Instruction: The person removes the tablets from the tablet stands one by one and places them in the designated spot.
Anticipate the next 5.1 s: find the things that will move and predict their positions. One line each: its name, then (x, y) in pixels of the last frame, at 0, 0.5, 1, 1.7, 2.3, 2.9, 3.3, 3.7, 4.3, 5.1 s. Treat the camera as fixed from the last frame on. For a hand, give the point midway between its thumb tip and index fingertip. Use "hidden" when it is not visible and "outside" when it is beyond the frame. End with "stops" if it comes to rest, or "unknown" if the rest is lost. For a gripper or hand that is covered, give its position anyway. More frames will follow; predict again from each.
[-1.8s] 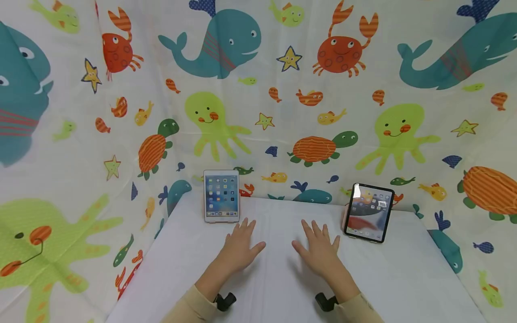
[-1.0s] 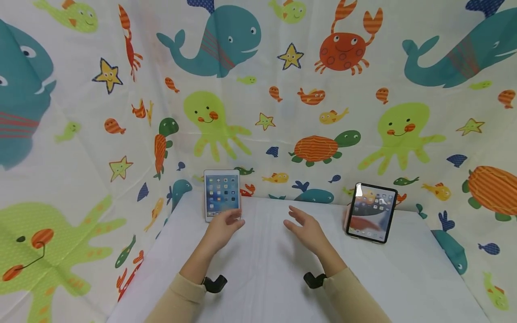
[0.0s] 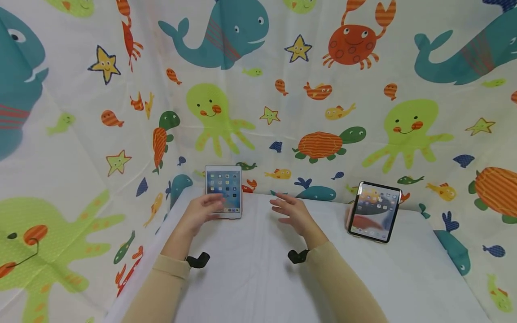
white tablet: (224, 191) (224, 191) (224, 191) (224, 191) (224, 192) (223, 193) (222, 195) (222, 195) (221, 197) (222, 210)
left hand: (217, 200) (201, 189) (195, 184) (198, 175) (198, 172) (198, 174) (197, 177) (197, 178) (197, 177) (199, 185)
right hand: (269, 196) (255, 187) (246, 181) (241, 179) (240, 177) (234, 175) (233, 177) (233, 178) (233, 177) (236, 186)

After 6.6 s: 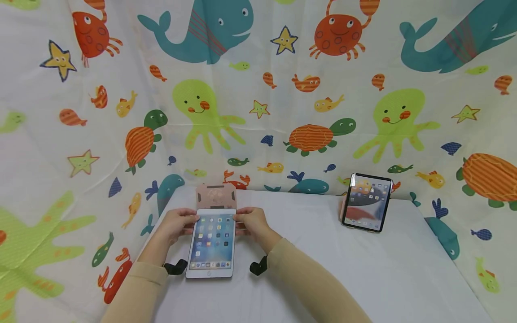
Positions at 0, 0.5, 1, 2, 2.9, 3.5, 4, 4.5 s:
white tablet: (213, 241) (213, 250) stops
left hand: (193, 216) (194, 224) (194, 228) stops
right hand: (228, 215) (229, 223) (229, 228) (228, 229) (233, 228) stops

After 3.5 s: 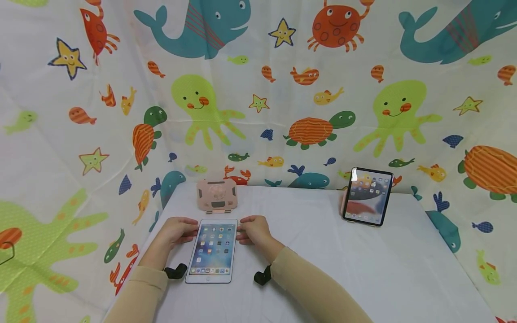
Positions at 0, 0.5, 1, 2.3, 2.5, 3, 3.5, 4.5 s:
left hand: (192, 226) (192, 226) (192, 225) (219, 210) (224, 210) (238, 213) (250, 213) (269, 208)
right hand: (235, 224) (235, 225) (235, 226) (264, 219) (274, 220) (301, 222) (323, 229) (365, 231)

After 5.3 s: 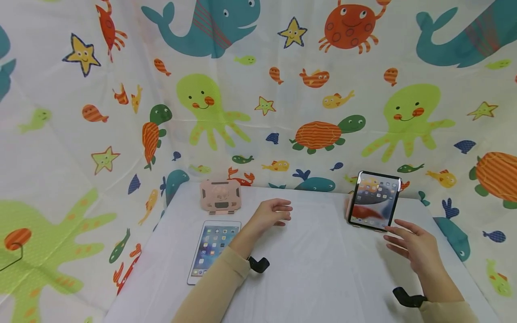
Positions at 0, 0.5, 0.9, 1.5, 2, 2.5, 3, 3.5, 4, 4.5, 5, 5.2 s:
left hand: (287, 208) (298, 206) (305, 205) (316, 200) (328, 196) (336, 193) (346, 190) (350, 192) (355, 190) (355, 187) (361, 190) (361, 192)
right hand: (392, 222) (399, 217) (399, 207) (400, 201) (402, 197) (401, 198) (401, 196) (399, 193) (398, 191) (398, 190) (400, 194) (401, 197)

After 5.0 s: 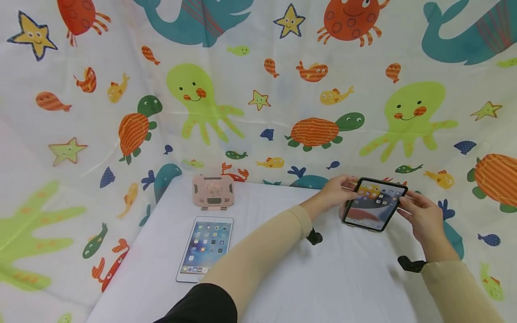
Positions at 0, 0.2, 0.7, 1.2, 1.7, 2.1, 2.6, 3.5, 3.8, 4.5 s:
black tablet: (374, 205) (375, 206) (377, 209) (378, 213) (374, 214) (370, 218) (360, 225) (348, 246) (346, 252) (336, 262)
left hand: (357, 189) (357, 191) (357, 194) (357, 197) (353, 194) (349, 195) (340, 200) (324, 219) (322, 225) (312, 238)
right hand: (397, 195) (397, 198) (400, 200) (403, 203) (399, 203) (393, 204) (380, 210) (365, 228) (362, 233) (350, 243)

